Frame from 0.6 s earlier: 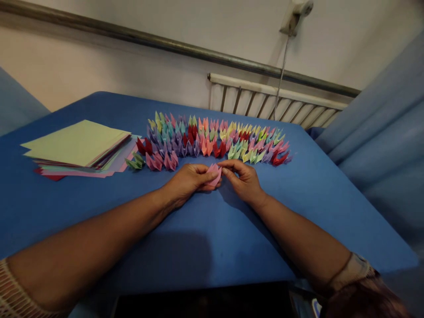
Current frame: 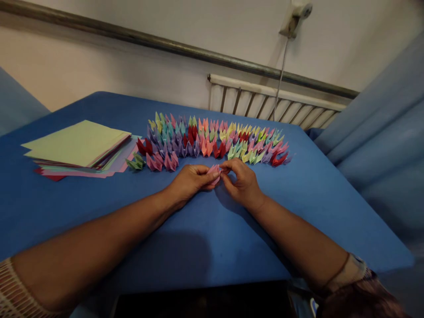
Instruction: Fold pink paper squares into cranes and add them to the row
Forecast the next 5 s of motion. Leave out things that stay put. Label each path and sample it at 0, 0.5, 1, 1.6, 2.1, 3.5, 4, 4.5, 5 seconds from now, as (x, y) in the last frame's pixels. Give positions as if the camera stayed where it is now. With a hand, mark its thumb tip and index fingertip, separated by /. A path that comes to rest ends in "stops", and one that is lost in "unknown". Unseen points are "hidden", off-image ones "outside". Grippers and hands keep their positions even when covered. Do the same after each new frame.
left hand: (224, 172)/(219, 179) (223, 174)/(219, 181) (224, 176)/(220, 181) (224, 174)/(220, 181) (224, 174)/(221, 180) (224, 173)/(222, 175) (221, 170)/(219, 172) stops

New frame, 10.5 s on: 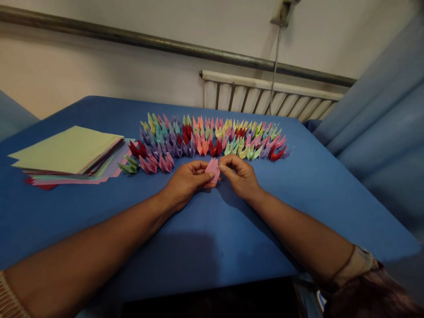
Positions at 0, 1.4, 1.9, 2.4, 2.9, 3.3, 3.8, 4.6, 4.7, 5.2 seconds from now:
left hand: (219, 175)/(216, 169) (217, 169)/(216, 166) (220, 174)/(215, 167) (217, 171)/(215, 161) (216, 173)/(215, 171) (214, 175)/(212, 177) (209, 176)/(209, 177) (203, 177)/(201, 179) (203, 176)/(201, 179) (206, 177)/(204, 179)
right hand: (221, 166)/(221, 170) (222, 164)/(224, 159) (217, 170)/(218, 165) (222, 170)/(221, 167) (219, 172)/(217, 171) (218, 175)/(216, 176) (220, 176)/(219, 177) stops

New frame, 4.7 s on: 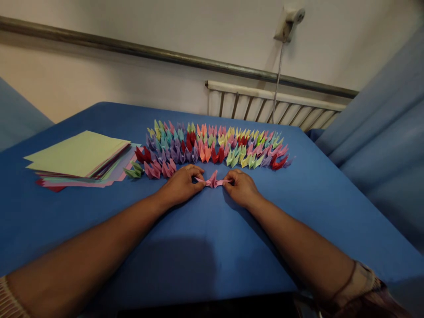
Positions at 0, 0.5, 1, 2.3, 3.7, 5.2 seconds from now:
pink paper crane: (213, 181) (214, 181) (216, 180) (213, 188) (215, 186) (182, 172)
left hand: (205, 183)/(203, 185) (208, 184)/(206, 186) (213, 176)/(213, 174) (212, 180)/(213, 182) (209, 173)/(208, 176) (223, 256)/(218, 254)
right hand: (225, 183)/(225, 185) (225, 182)/(224, 184) (220, 181)/(218, 182) (218, 189)/(215, 192) (226, 188)/(222, 185) (190, 172)/(189, 173)

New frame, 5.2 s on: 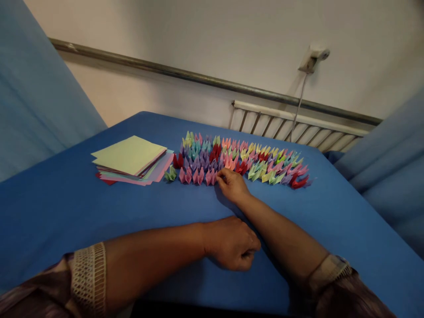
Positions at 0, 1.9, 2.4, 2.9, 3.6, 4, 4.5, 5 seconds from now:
pale yellow paper square: (129, 155) (143, 151) (267, 212) (263, 206) (263, 199) (261, 200) (252, 199) (248, 199)
left hand: (248, 262)/(244, 259) (146, 143)/(139, 143) (257, 213)/(264, 218) (245, 197)/(253, 178) (251, 215)/(256, 212) (246, 207)/(248, 209) (244, 212)/(245, 208) (239, 206)/(241, 193)
right hand: (217, 178)/(216, 179) (256, 198)/(257, 199) (290, 177)/(270, 193) (274, 196)/(269, 192) (272, 193)/(270, 182) (279, 215)/(264, 195) (265, 212)/(264, 211) (258, 205)/(266, 195)

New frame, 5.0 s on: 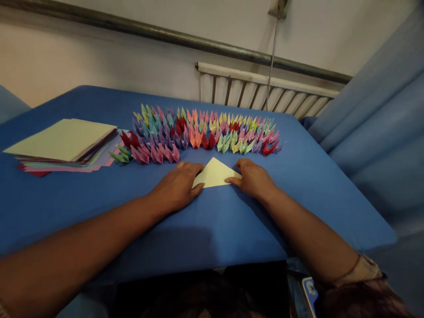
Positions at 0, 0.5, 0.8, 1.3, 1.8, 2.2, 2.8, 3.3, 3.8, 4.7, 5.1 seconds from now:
pale yellow paper square: (215, 175) (218, 175) (218, 177) (220, 180) (229, 166) (224, 176) stops
left hand: (203, 184)/(206, 170) (210, 182)/(206, 162) (210, 180)/(208, 185) (211, 181)/(208, 183) (205, 166)/(202, 173) (201, 170)/(206, 163) (221, 208)/(230, 185) (222, 207)/(229, 186) (222, 208)/(229, 187) (217, 209)/(214, 176) (226, 219)/(222, 182)
right hand: (225, 180)/(234, 169) (224, 183)/(228, 183) (224, 183)/(226, 182) (224, 175)/(226, 183) (237, 161)/(239, 168) (230, 172)/(238, 176) (239, 165)/(237, 164) (234, 202)/(239, 186) (225, 198)/(231, 176) (212, 206)/(213, 182) (228, 209)/(232, 187)

